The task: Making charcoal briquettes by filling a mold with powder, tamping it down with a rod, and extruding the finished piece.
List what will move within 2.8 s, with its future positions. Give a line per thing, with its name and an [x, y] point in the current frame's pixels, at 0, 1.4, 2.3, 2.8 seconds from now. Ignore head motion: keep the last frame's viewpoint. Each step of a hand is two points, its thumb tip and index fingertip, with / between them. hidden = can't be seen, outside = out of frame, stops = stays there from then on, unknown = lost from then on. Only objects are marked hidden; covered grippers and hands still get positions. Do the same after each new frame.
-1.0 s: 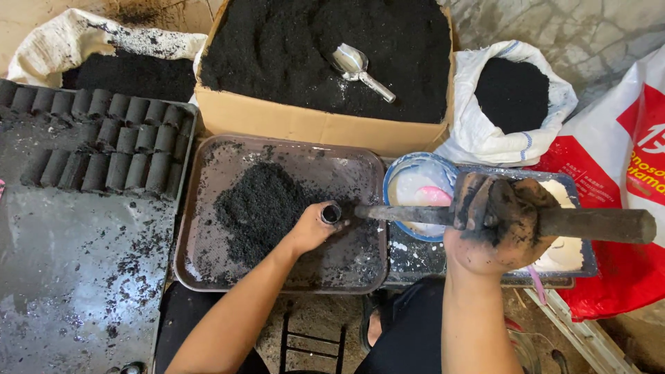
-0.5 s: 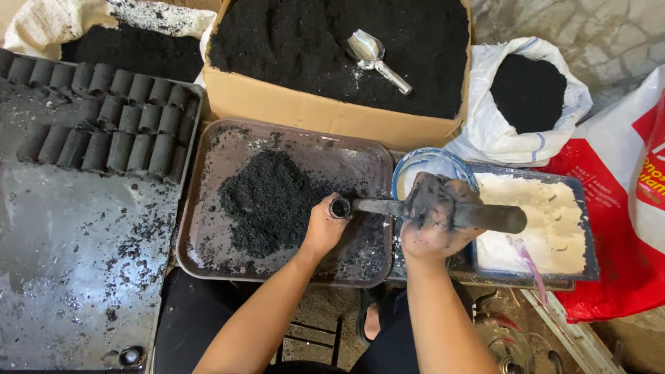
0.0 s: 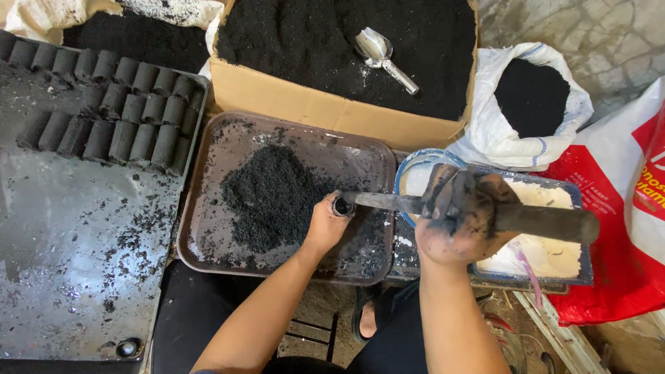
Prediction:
metal tamping rod: [457, 211] [412, 181] [393, 182] [409, 185]
right hand: [511, 230]/[491, 183] [406, 178]/[416, 162] [384, 173]/[397, 171] [423, 165]/[445, 162]

